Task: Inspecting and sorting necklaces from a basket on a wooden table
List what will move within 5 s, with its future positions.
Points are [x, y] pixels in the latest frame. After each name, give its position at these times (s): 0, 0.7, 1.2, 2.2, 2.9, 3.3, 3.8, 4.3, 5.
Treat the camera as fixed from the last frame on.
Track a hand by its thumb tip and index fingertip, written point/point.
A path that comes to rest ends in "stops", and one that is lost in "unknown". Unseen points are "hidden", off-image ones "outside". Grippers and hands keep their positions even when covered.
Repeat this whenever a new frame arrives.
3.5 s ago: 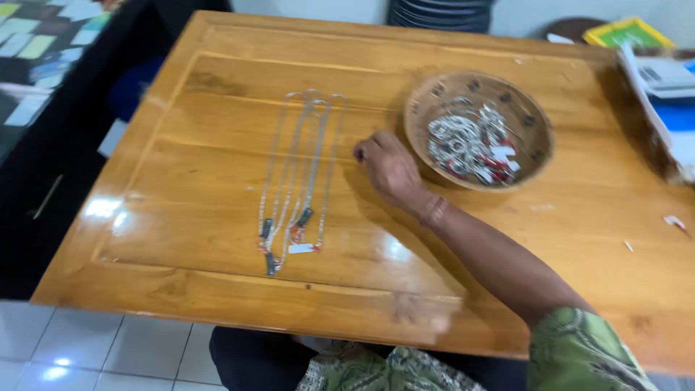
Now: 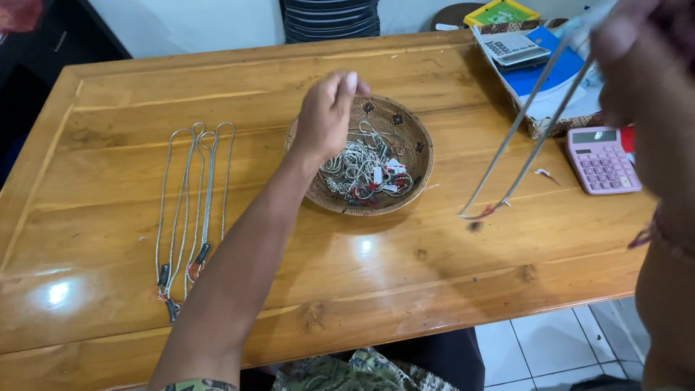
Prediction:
silver link necklace with red string and tags: [523, 147] [479, 178] [446, 96] [343, 210] [367, 238] [362, 244] [348, 246] [344, 237] [326, 254]
small purple polishing cloth: hidden [573, 144] [502, 171] [403, 207] [404, 234] [404, 251] [400, 247] [397, 244] [367, 271]
left hand: [353, 80]/[367, 93] [339, 129]/[333, 153] [320, 193]/[322, 193] [320, 215]/[325, 207] [334, 235]/[333, 229] [339, 264]/[349, 246] [343, 266]/[349, 268] [334, 252]/[354, 255] [307, 239]/[335, 228]
right hand: [604, 32]/[623, 54] [515, 129]/[523, 131] [511, 36]/[503, 45] [367, 204]/[360, 213] [391, 195]/[381, 213] [372, 213]/[365, 221] [365, 238]/[354, 230] [373, 244]/[366, 211] [342, 277]/[344, 279]

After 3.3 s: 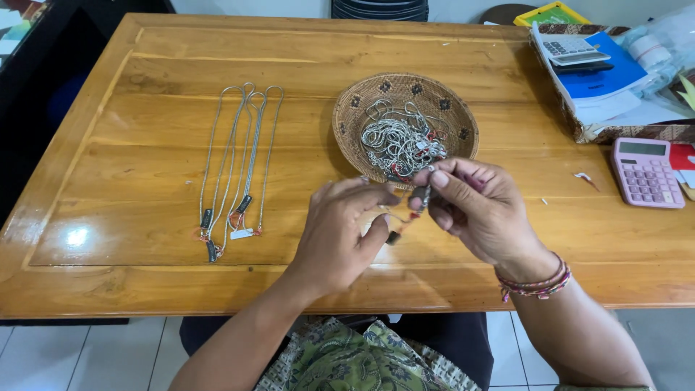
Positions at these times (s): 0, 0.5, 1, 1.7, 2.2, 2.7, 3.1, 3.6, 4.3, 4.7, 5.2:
silver link necklace with red string and tags: [415, 204] [399, 205] [396, 196] [374, 211] [361, 223] [385, 246] [388, 246] [388, 247] [387, 243] [412, 239] [416, 237]
small purple polishing cloth: [458, 214] [450, 213] [443, 213] [403, 239] [440, 252] [471, 232] [478, 230] [447, 238] [398, 252] [353, 252] [362, 244]
left hand: [387, 221]/[398, 206] [395, 222]/[398, 225] [391, 205]/[407, 212] [376, 183]/[398, 180] [286, 183]/[303, 179] [307, 250]/[310, 253] [316, 259]/[303, 252] [313, 267]/[307, 263] [331, 272]/[330, 257] [338, 277]/[332, 262] [337, 277]/[332, 262]
right hand: [432, 173]/[423, 181] [417, 200]/[405, 192] [420, 209]/[416, 178] [378, 240]/[379, 243] [441, 238]/[437, 244] [455, 227]/[455, 227] [457, 226]/[461, 218] [415, 261]/[415, 257] [391, 258]/[388, 248] [342, 254]/[342, 249] [352, 254]/[352, 249]

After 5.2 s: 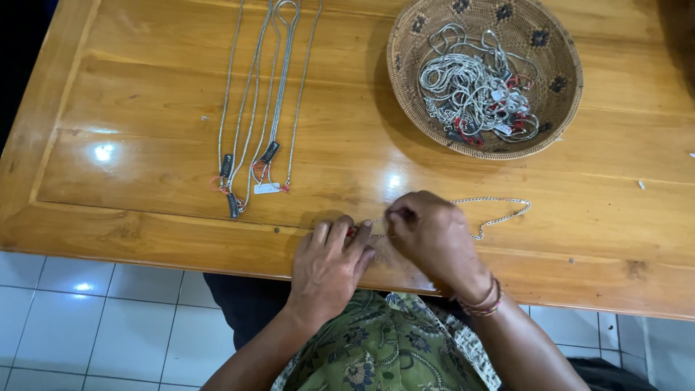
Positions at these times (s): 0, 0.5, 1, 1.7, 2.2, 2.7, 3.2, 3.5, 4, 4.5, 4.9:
silver link necklace with red string and tags: [472, 215] [437, 218] [469, 219] [421, 222] [427, 223] [460, 218] [471, 221] [419, 223] [417, 223] [416, 224] [431, 223]
small purple polishing cloth: [404, 215] [419, 210] [405, 216] [447, 208] [465, 205] [426, 214] [409, 217] [443, 210] [445, 210] [432, 214] [491, 210]
left hand: [371, 249]/[366, 230] [371, 248]/[366, 230] [370, 252]/[366, 227] [367, 253]/[363, 227] [367, 250]/[362, 228] [369, 230]/[362, 222] [385, 248]/[375, 219] [383, 250]/[374, 218] [384, 252]/[373, 220] [378, 251]/[371, 221] [377, 249]/[366, 223]
right hand: [391, 225]/[391, 219] [402, 218]/[401, 211] [401, 215]/[395, 217] [436, 212]/[428, 213] [455, 207]/[453, 203] [411, 217]/[412, 209] [399, 213]/[400, 210] [427, 210]/[423, 213] [434, 207]/[430, 207] [423, 212]/[420, 210] [471, 205]/[471, 201]

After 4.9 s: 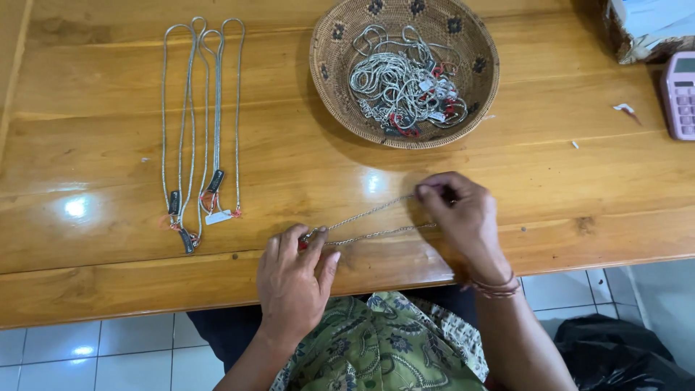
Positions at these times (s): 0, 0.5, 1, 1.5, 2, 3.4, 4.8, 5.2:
silver link necklace with red string and tags: [386, 217] [430, 202] [382, 220] [385, 220] [383, 220] [377, 224] [362, 219] [364, 222]
small purple polishing cloth: [440, 193] [385, 213] [407, 209] [431, 200] [445, 196] [403, 212] hidden hidden
left hand: [336, 252]/[323, 229] [372, 243]/[357, 220] [372, 251]/[357, 219] [365, 254]/[349, 222] [348, 247]/[330, 229] [365, 248]/[352, 221] [321, 262]/[318, 243] [303, 273]/[304, 252]
right hand: [420, 192]/[420, 189] [376, 212]/[378, 206] [398, 208]/[391, 211] [417, 199]/[412, 198] [430, 196]/[429, 191] [394, 208]/[392, 207] [415, 232]/[405, 223] [464, 217]/[460, 197]

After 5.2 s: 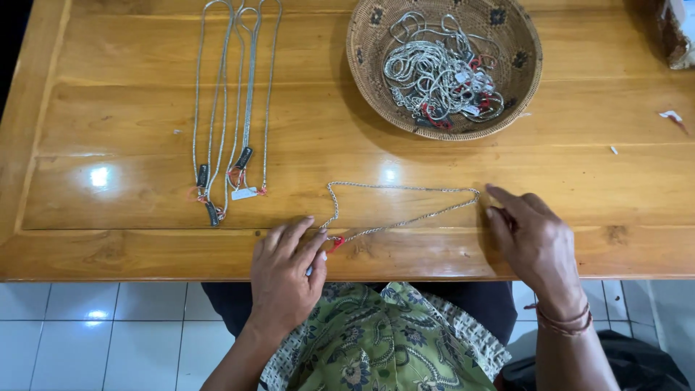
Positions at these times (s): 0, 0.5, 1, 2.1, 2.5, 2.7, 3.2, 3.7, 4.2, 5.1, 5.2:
silver link necklace with red string and tags: [386, 209] [386, 202] [386, 202] [387, 204] [384, 205] [387, 202] [400, 201] [405, 200] [405, 202] stops
small purple polishing cloth: hidden [362, 236] [376, 226] [422, 219] [404, 228] [402, 235] [402, 228] [418, 232] [410, 227] [425, 211] [425, 210]
left hand: [322, 253]/[324, 233] [344, 246]/[340, 242] [337, 240]/[337, 243] [349, 247]/[348, 237] [347, 243]/[343, 239] [356, 242]/[354, 240] [386, 240]/[376, 222] [394, 243]/[377, 204] [397, 247]/[379, 205] [404, 260]/[406, 253] [401, 255]/[403, 250]
right hand: [489, 212]/[487, 191] [351, 238]/[352, 230] [364, 226]/[366, 220] [410, 221]/[412, 216] [400, 227]/[400, 221] [402, 234]/[399, 229] [394, 226]/[400, 225] [409, 226]/[416, 222] [402, 228]/[411, 223] [424, 208]/[425, 209] [425, 209]/[425, 208]

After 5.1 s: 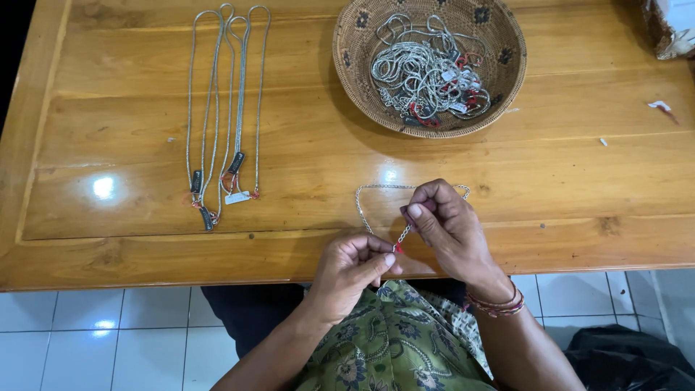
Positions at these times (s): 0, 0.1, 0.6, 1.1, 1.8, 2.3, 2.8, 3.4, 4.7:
small purple polishing cloth: [414, 211] [413, 209] [402, 225] [412, 225] [403, 239] [400, 249] [400, 261] [417, 229] [415, 264]
left hand: [395, 260]/[396, 253] [392, 255]/[394, 250] [390, 249]/[392, 242] [382, 251]/[385, 246] [395, 253]/[391, 245] [392, 253]/[386, 250] [388, 257]/[384, 257] [388, 249]/[400, 231] [406, 282]/[413, 224]
right hand: [412, 208]/[413, 208] [413, 208]/[414, 207] [399, 227]/[401, 227] [416, 231]/[414, 221] [409, 244]/[409, 235] [400, 257]/[397, 247] [407, 260]/[405, 254] [419, 242]/[429, 243] [414, 247]/[411, 251]

